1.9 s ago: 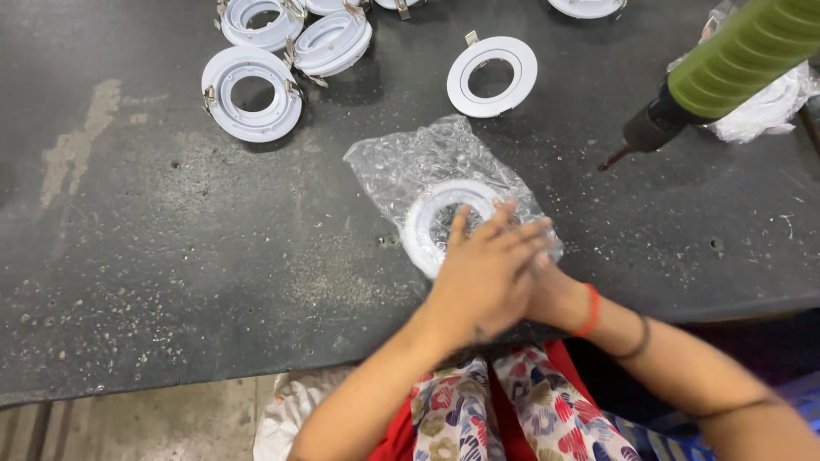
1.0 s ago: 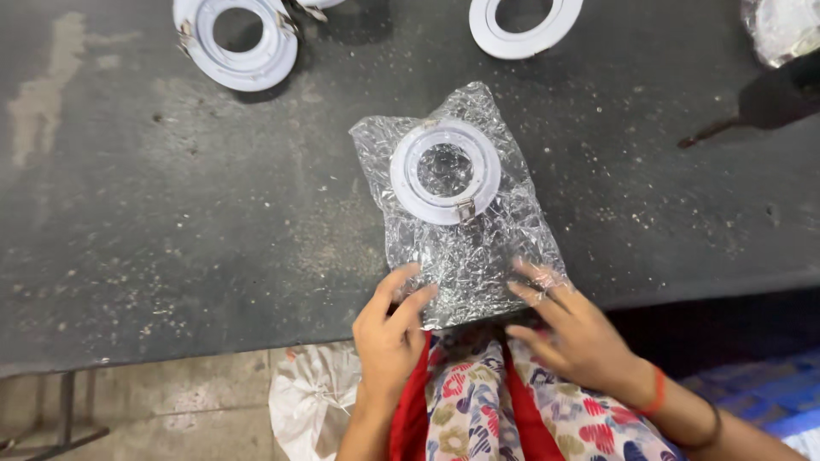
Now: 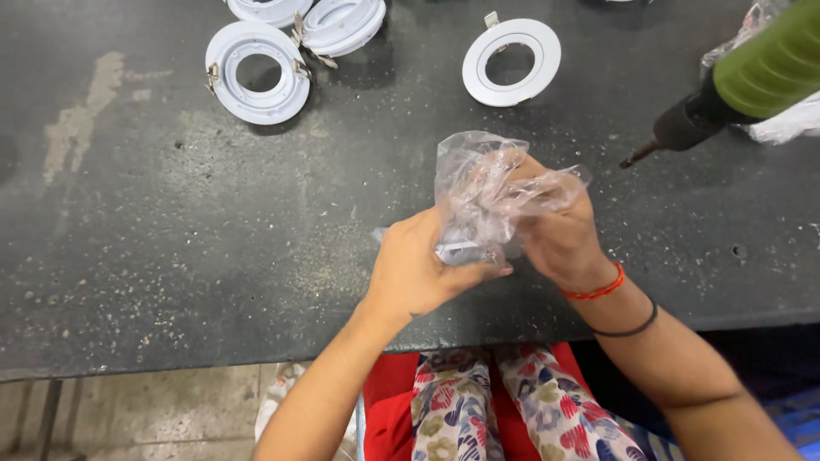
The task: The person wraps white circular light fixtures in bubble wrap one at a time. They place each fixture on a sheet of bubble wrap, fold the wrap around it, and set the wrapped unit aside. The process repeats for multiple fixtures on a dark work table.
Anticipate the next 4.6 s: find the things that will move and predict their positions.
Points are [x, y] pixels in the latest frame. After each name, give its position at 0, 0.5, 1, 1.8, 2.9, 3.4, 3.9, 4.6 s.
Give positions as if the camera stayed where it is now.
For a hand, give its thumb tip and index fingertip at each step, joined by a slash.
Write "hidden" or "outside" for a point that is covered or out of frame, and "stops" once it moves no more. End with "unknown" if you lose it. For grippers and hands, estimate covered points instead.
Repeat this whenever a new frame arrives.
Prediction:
white circular light fixture: [461, 246] [438, 255] [439, 276] [494, 278] hidden hidden hidden [706, 193]
clear plastic wrap bag: [484, 205] [458, 288] [444, 280] [481, 280] hidden hidden hidden [691, 204]
clear plastic wrap bag: hidden hidden hidden hidden hidden hidden outside [418, 254]
left hand: [502, 268]/[479, 203] [445, 280]/[462, 236] [466, 312]/[453, 230] [465, 326]/[456, 263] [332, 449]/[328, 456] [380, 414]/[342, 405] [305, 459]/outside [316, 240]/[285, 267]
right hand: [520, 213]/[505, 199] [501, 316]/[509, 297] [466, 266]/[460, 254] [504, 333]/[516, 308] unknown

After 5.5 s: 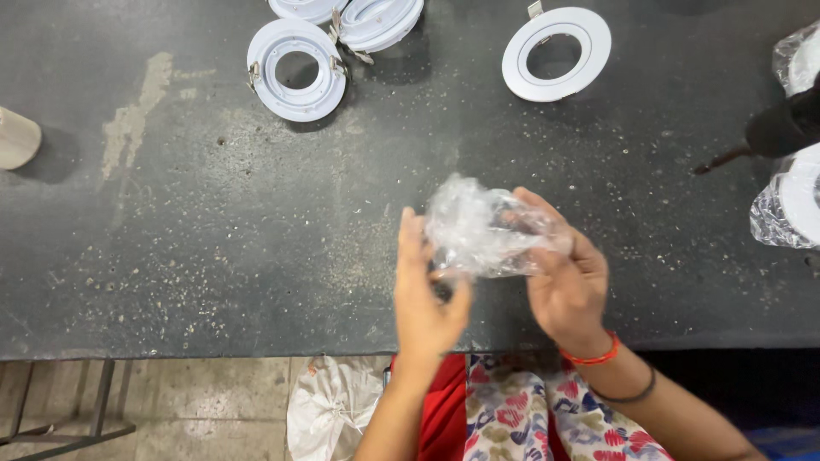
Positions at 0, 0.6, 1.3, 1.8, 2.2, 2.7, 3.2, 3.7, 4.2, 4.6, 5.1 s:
white circular light fixture: [555, 55] [555, 55] [555, 55] [555, 55] [555, 55] [555, 55] [555, 55] [555, 55] [560, 52] [624, 176] [534, 236]
clear plastic wrap bag: [487, 230] [436, 237] [436, 234] [447, 181] [460, 179] [447, 175] [452, 203] [442, 211] [433, 197] [409, 167] [427, 176]
left hand: [457, 271]/[403, 214] [361, 214]/[331, 216] [540, 298]/[552, 285] [481, 263]/[438, 229] [467, 260]/[466, 241] [445, 277]/[443, 272] [455, 186]/[431, 142] [491, 191]/[474, 144] [478, 247]/[485, 209] [482, 200]/[474, 152] [516, 180]/[513, 174]
right hand: [540, 252]/[533, 236] [526, 254]/[557, 261] [452, 280]/[444, 245] [411, 203]/[432, 144] [382, 186]/[422, 105] [373, 158]/[430, 86] [472, 218]/[474, 162] [450, 351]/[432, 309] [536, 111]/[550, 68] [692, 180]/[664, 162] [581, 236]/[547, 228]

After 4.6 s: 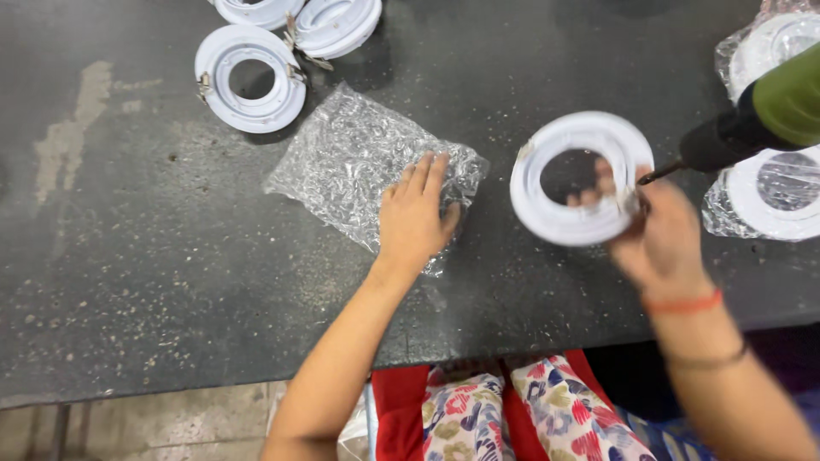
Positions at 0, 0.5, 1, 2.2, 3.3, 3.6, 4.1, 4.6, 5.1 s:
white circular light fixture: [580, 178] [500, 242] [475, 186] [400, 162] [476, 238] [459, 262] [453, 274] [450, 289] [458, 286]
clear plastic wrap bag: [372, 177] [389, 186] [473, 168] [414, 193] [475, 218] [483, 215] [516, 276] [529, 318] [465, 289]
left hand: [447, 206]/[436, 159] [477, 187]/[475, 180] [554, 268]/[553, 253] [380, 293]/[389, 272] [496, 292]/[482, 171] [487, 274]/[468, 220] [463, 293]/[462, 241] [476, 315]/[469, 258] [453, 297]/[475, 236]
right hand: [642, 181]/[617, 164] [542, 240]/[510, 233] [507, 218]/[484, 199] [404, 219]/[399, 162] [492, 235]/[485, 212] [509, 230]/[478, 203] [613, 307]/[562, 251] [558, 310]/[477, 256] [499, 323]/[508, 304]

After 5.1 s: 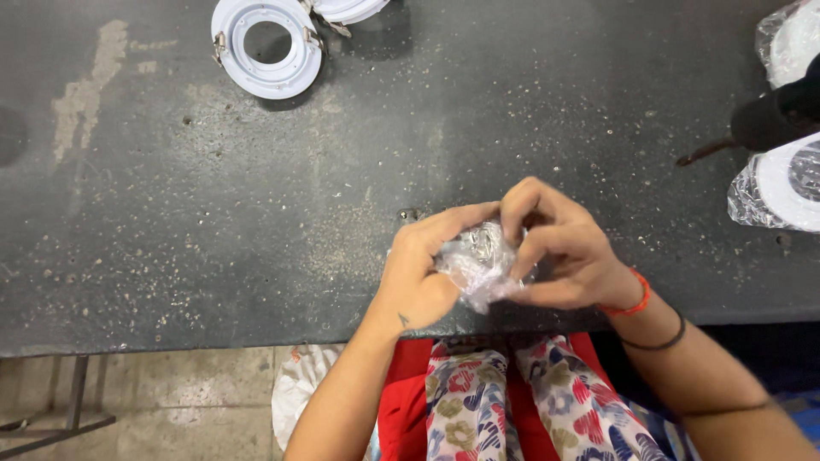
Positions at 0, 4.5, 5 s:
white circular light fixture: [471, 254] hidden [769, 177]
clear plastic wrap bag: [477, 262] hidden [754, 185]
clear plastic wrap bag: hidden [339, 394] [428, 248]
left hand: [464, 269]/[489, 210] [311, 429]/[288, 435] [402, 230]/[405, 218]

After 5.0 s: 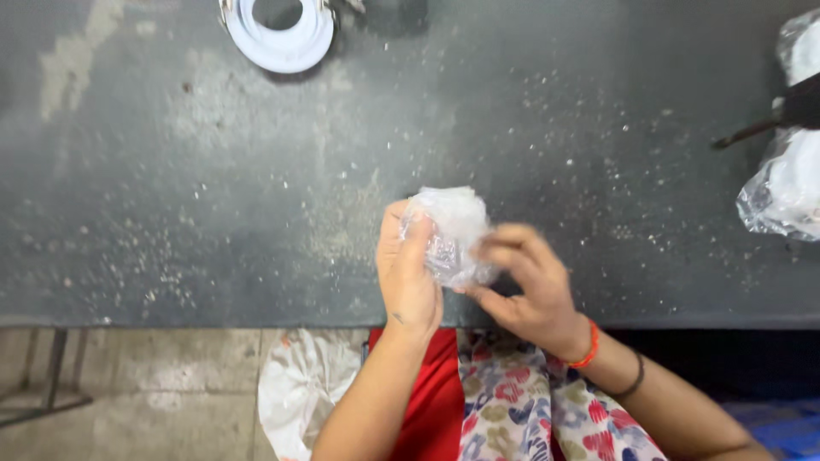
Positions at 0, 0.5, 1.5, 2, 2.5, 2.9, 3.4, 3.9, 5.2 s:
clear plastic wrap bag: [448, 237] [459, 253] [479, 230] [457, 158] [473, 187] [433, 171] [469, 195] [423, 151] [414, 137]
white circular light fixture: hidden hidden outside outside outside outside outside outside [657, 62]
left hand: [422, 217]/[425, 204] [436, 253]/[406, 203] [315, 212]/[312, 180] [441, 220]/[456, 187] [523, 295]/[533, 281] [526, 254]/[538, 231] [445, 161]/[419, 118] [521, 237]/[512, 165] [467, 152]/[473, 117]
right hand: [473, 283]/[491, 252] [518, 235]/[536, 235] [587, 179]/[594, 186] [557, 208]/[578, 202] [460, 235]/[463, 185] [386, 175]/[399, 114] [450, 197]/[454, 138] [541, 184]/[544, 166] [622, 144]/[645, 107]

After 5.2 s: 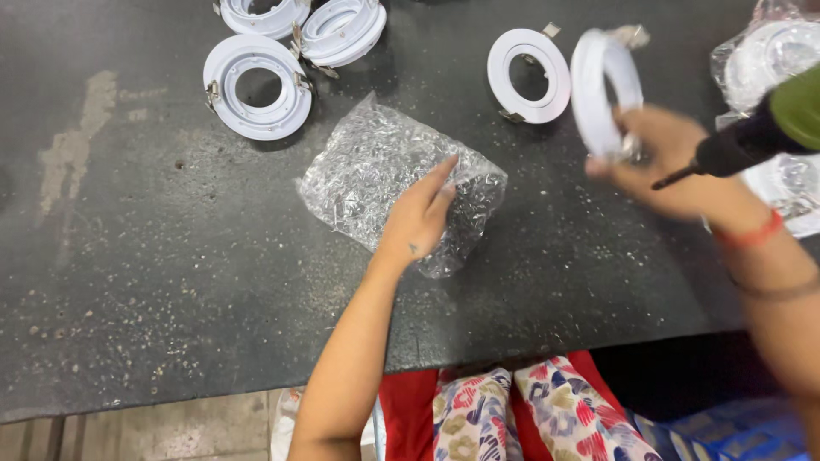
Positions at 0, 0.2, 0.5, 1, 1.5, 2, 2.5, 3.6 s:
clear plastic wrap bag: [397, 182] [399, 186] [419, 189] [512, 209] [475, 233] [475, 241] [535, 201] [524, 256]
white circular light fixture: [606, 97] [563, 230] [527, 265] [472, 196] [462, 195] [462, 195] [518, 251] [518, 281]
left hand: [448, 190]/[450, 157] [467, 187]/[471, 167] [505, 209]/[515, 189] [518, 316]/[516, 274] [423, 337]/[446, 303] [423, 289]/[434, 245] [548, 289]/[521, 191] [532, 276]/[494, 203]
right hand: [590, 169]/[605, 133] [583, 295]/[568, 254] [553, 325]/[529, 292] [480, 259]/[468, 225] [487, 301]/[486, 250] [537, 271]/[534, 229] [556, 229]/[550, 212] [518, 221]/[528, 194]

